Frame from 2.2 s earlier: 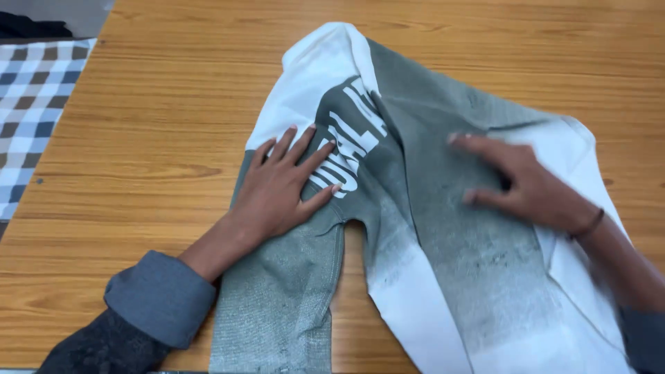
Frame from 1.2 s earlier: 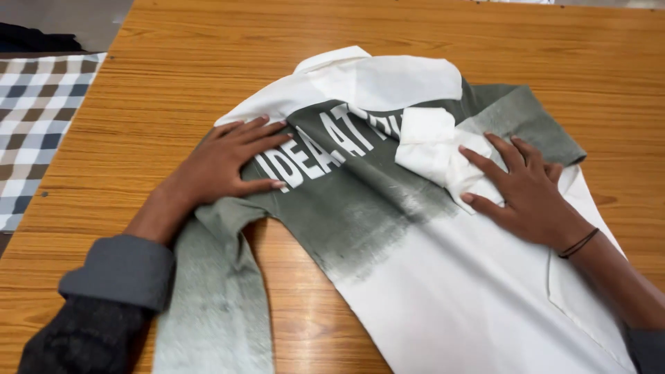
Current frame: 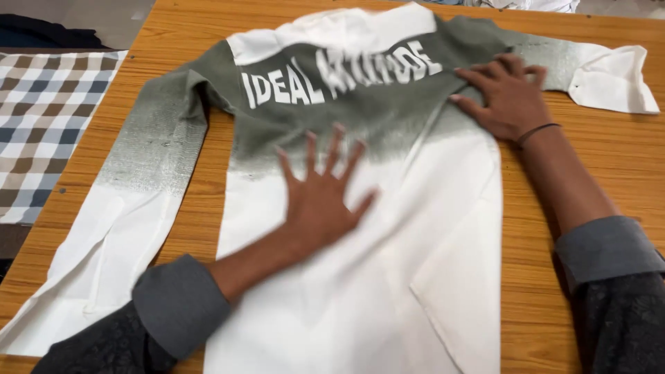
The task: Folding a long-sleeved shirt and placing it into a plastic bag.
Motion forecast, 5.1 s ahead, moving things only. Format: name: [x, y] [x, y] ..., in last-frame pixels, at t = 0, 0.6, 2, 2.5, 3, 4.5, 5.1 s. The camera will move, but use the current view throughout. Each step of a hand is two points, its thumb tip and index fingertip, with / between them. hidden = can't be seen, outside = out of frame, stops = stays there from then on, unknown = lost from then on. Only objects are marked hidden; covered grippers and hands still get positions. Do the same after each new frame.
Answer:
green and white long-sleeved shirt: [359, 187] [393, 66] [335, 186] [362, 173] [372, 178] [374, 173] [374, 173]
left hand: [372, 193]/[360, 142] [396, 113]/[392, 84] [98, 246]/[93, 217] [264, 173]/[263, 137] [260, 165]/[263, 131] unknown
right hand: [452, 108]/[452, 73] [537, 99]/[552, 97] [637, 344]/[633, 294] [510, 163]/[514, 125] [535, 170]/[546, 145] [540, 174]/[552, 139] [539, 174]/[551, 137]

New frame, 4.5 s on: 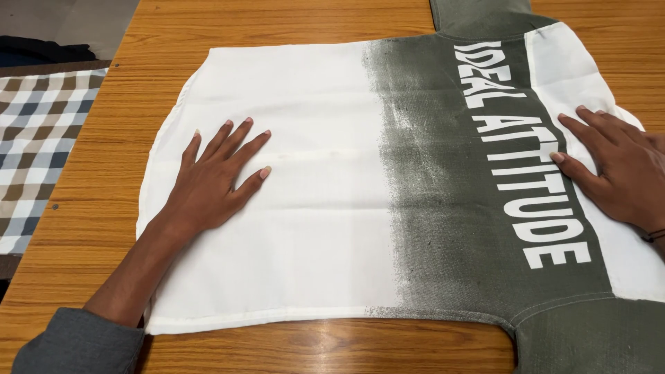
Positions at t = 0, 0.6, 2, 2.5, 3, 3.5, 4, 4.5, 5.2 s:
green and white long-sleeved shirt: [387, 177] [387, 177] [387, 177] [387, 177] [387, 177] [387, 177] [387, 177] [383, 166] [393, 164]
right hand: [557, 159]/[568, 121] [556, 159]/[567, 119] [555, 160]/[567, 120] [555, 160]/[566, 122] [558, 163]/[568, 128] [564, 156]/[569, 123] [558, 158]/[569, 124] [570, 154]/[594, 113] [535, 176]/[537, 130]

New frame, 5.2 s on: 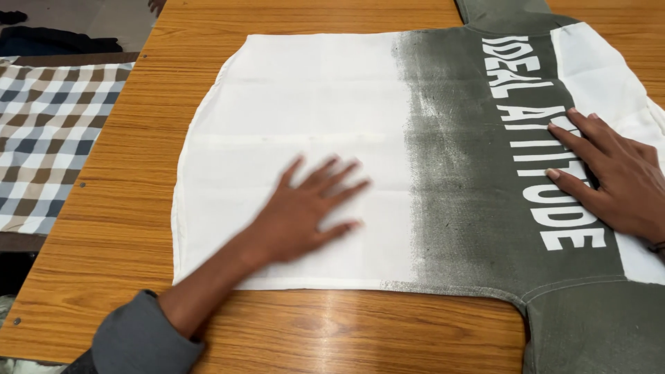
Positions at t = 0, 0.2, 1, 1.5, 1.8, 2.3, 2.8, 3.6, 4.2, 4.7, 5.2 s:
green and white long-sleeved shirt: [412, 158] [411, 153] [410, 154] [409, 154] [409, 154] [411, 152] [412, 151] [396, 160] [409, 179] [393, 142] [382, 137]
left hand: [358, 232]/[370, 185] [309, 175]/[307, 131] unknown
right hand: [554, 177]/[557, 131] [554, 176]/[558, 132] [555, 175]/[558, 131] [576, 153]/[595, 129] [581, 152]/[596, 129] [569, 173]/[598, 123] [574, 211]/[591, 167] unknown

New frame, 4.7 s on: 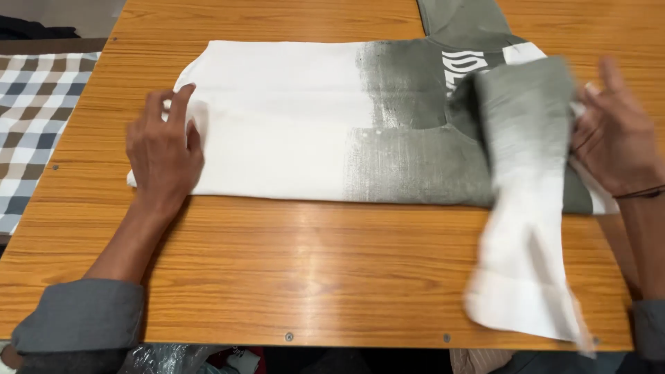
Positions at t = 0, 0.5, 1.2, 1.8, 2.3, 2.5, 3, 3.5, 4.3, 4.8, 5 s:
left hand: [191, 124]/[191, 87] [467, 315]/[499, 281] [142, 97]/[142, 100] [157, 119]/[155, 95] [149, 124]/[145, 95] [180, 130]/[139, 105] [172, 135]/[164, 99] [156, 132]/[164, 102] [239, 153]/[234, 136] [228, 142]/[214, 124] [224, 140]/[202, 120]
right hand: [594, 92]/[593, 63] [543, 114]/[554, 74] [502, 175]/[491, 124] [504, 179]/[484, 153] [496, 179]/[495, 152] [504, 182]/[496, 133] [510, 191]/[492, 161] [485, 185]/[471, 142] [476, 187]/[465, 139] [480, 181]/[479, 144] [479, 188]/[469, 140]

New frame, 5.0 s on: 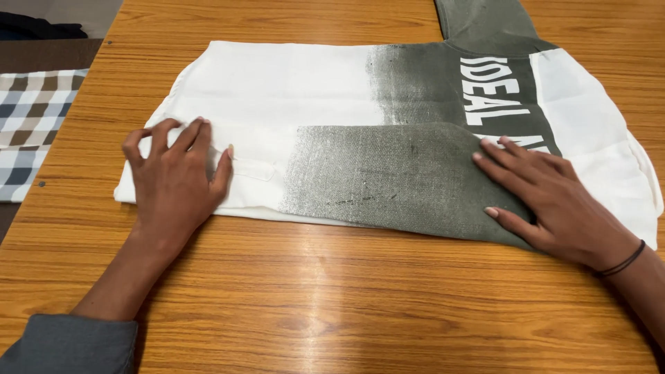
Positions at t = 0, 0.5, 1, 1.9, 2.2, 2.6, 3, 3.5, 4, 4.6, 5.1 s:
green and white long-sleeved shirt: [378, 133] [382, 132] [381, 177] [375, 202] [372, 196] [369, 193] [370, 187] stops
left hand: [224, 150]/[201, 130] [229, 154]/[208, 124] [198, 207]/[175, 178] [233, 129]/[234, 101] [248, 111]/[244, 80] [216, 90]/[217, 79] [205, 77]/[193, 78] [201, 75]/[189, 77] [202, 77]/[192, 80] [201, 76]/[191, 80] [197, 74]/[190, 85]
right hand: [496, 207]/[485, 154] [501, 198]/[494, 146] [507, 263]/[500, 198] [518, 111]/[507, 86] [499, 102]/[498, 73] [525, 80]/[534, 71] [536, 80]/[545, 71] [552, 69]/[546, 62] [516, 85]/[528, 63] [531, 84]/[542, 78] [537, 72]/[529, 66]

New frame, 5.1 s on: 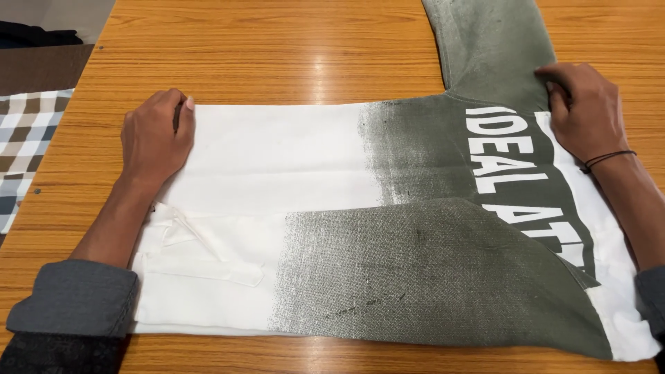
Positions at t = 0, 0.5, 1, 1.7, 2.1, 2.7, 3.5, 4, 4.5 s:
green and white long-sleeved shirt: [374, 214] [375, 215] [376, 212] [377, 213] [376, 213] [377, 212] [378, 211] [385, 248] [374, 291]
left hand: [189, 99]/[182, 111] [193, 101]/[185, 112] [195, 98]/[183, 111] [200, 108]/[187, 115] [200, 108]/[187, 115] [198, 107]/[186, 115] [186, 98]/[179, 110] [105, 202]/[108, 195] [212, 293]/[213, 257]
right hand: [555, 86]/[546, 79] [558, 93]/[543, 86] [558, 81]/[551, 66] [554, 90]/[547, 81] [554, 91]/[546, 82] [555, 91]/[546, 82] [579, 69]/[570, 57] unknown

